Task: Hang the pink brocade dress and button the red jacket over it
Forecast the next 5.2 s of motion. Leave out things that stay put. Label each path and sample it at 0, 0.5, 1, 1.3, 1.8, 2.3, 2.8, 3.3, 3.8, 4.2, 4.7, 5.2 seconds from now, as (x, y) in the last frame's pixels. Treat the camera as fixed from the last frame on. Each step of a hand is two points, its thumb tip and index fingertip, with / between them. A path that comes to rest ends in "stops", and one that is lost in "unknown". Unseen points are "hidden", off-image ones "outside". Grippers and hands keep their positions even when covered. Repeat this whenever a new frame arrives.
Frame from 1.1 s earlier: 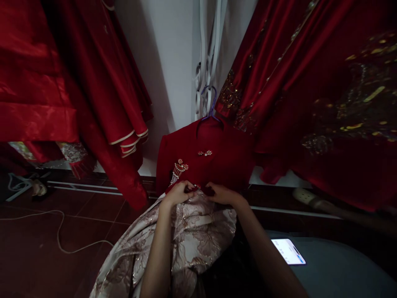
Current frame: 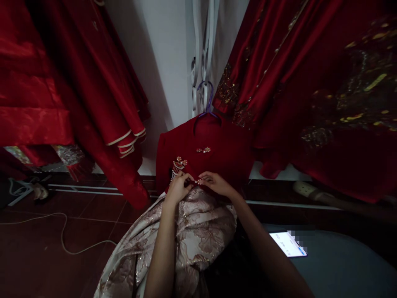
left hand: (192, 186)/(194, 181) (195, 184)/(196, 183) (198, 183)/(197, 182) (199, 182)/(195, 181) (200, 184)/(195, 182) (199, 184)/(194, 183) (187, 170)/(187, 170) (183, 167)/(183, 167) (186, 168)/(186, 165) (185, 168)/(183, 167) (189, 162)/(193, 163) (208, 152)/(206, 150)
right hand: (200, 182)/(199, 179) (201, 180)/(199, 176) (201, 178)/(202, 175) (202, 178)/(202, 175) (200, 180)/(201, 176) (199, 179)/(199, 174) (205, 185)/(202, 176) (210, 194)/(205, 183) (209, 195)/(204, 184) (206, 194)/(202, 184) (210, 193)/(204, 185) (219, 192)/(213, 186)

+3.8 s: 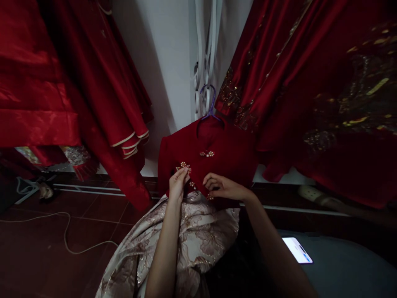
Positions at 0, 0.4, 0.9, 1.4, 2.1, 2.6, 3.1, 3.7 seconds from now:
red jacket with jeweled buttons: (207, 161) (207, 161) (207, 161) (208, 160) (212, 163) (214, 141) (196, 159) (172, 182)
pink brocade dress: (187, 238) (187, 238) (187, 238) (187, 238) (187, 238) (187, 238) (187, 238) (198, 215)
left hand: (188, 170)/(188, 167) (187, 170)/(185, 169) (191, 165)/(195, 166) (210, 155)/(208, 153) (209, 151)/(210, 147) (183, 150)/(178, 133) unknown
right hand: (211, 198)/(206, 186) (208, 196)/(204, 186) (212, 196)/(206, 188) (221, 195)/(215, 189) (209, 139)/(213, 133) (225, 137)/(239, 140) unknown

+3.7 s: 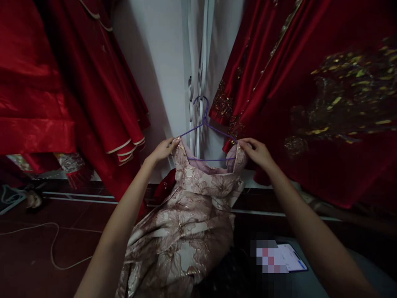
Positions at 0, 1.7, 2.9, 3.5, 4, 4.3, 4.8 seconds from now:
red jacket with jeweled buttons: (166, 185) (166, 185) (166, 185) (166, 185) (166, 185) (169, 180) (150, 176)
pink brocade dress: (189, 219) (181, 232) (187, 223) (185, 222) stops
left hand: (177, 142)/(177, 141) (210, 178)/(207, 180) (161, 156)/(162, 155) (158, 157)/(159, 157) (166, 144)/(169, 142) (173, 185)/(171, 178) (164, 143)/(158, 147)
right hand: (241, 143)/(238, 142) (262, 164)/(256, 163) unknown

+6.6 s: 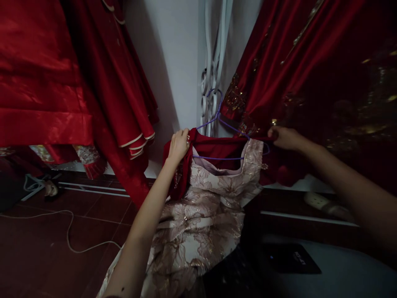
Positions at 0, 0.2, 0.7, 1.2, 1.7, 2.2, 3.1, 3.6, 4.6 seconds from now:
red jacket with jeweled buttons: (211, 150) (214, 152) (220, 150) (217, 147) (220, 151) (210, 153) (211, 158) stops
left hand: (187, 140)/(190, 136) (189, 142)/(191, 137) (190, 143)/(190, 137) (190, 143)/(188, 135) (189, 146)/(187, 134) (218, 163)/(218, 159) (206, 164)/(202, 162) (210, 166)/(211, 163) (210, 165)/(212, 165)
right hand: (274, 141)/(270, 138) (283, 151)/(280, 146) (226, 156)/(223, 157) (273, 171)/(266, 159) (219, 172)/(215, 166) (217, 163)/(216, 158) (213, 165)/(210, 160) (215, 163)/(210, 159) (212, 164)/(206, 145)

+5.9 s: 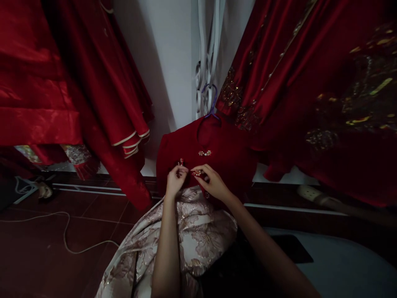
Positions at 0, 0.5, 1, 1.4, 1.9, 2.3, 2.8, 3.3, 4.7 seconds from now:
left hand: (190, 176)/(192, 174) (185, 172)/(183, 165) (184, 169)/(184, 163) (184, 168)/(183, 164) (182, 174)/(184, 171) (186, 188)/(178, 172) (186, 186)/(179, 171) (185, 180)/(178, 171) (194, 183)/(196, 181)
right hand: (198, 177)/(192, 172) (193, 171)/(190, 166) (190, 166)/(187, 160) (190, 165)/(185, 159) (202, 177)/(197, 175) (205, 186)/(202, 185) (206, 188)/(208, 187) (200, 188)/(204, 186) (203, 180)/(203, 176)

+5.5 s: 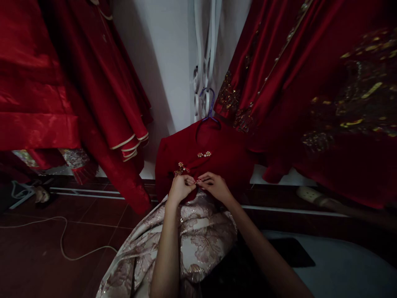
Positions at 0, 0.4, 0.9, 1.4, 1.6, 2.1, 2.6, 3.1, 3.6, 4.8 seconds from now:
left hand: (194, 186)/(196, 183) (193, 183)/(193, 180) (197, 187)/(192, 183) (194, 190)/(194, 185) (194, 190)/(194, 185) (197, 187)/(195, 185) (190, 174)/(190, 175) (186, 170)/(187, 169) (193, 164)/(192, 178) (205, 153)/(208, 151)
right hand: (199, 183)/(199, 180) (199, 182)/(198, 176) (209, 187)/(207, 182) (203, 189)/(203, 178) (200, 190)/(200, 184) (199, 187)/(199, 184) (203, 186)/(202, 184) (212, 196)/(209, 193) (216, 198)/(213, 195) (210, 139)/(211, 133)

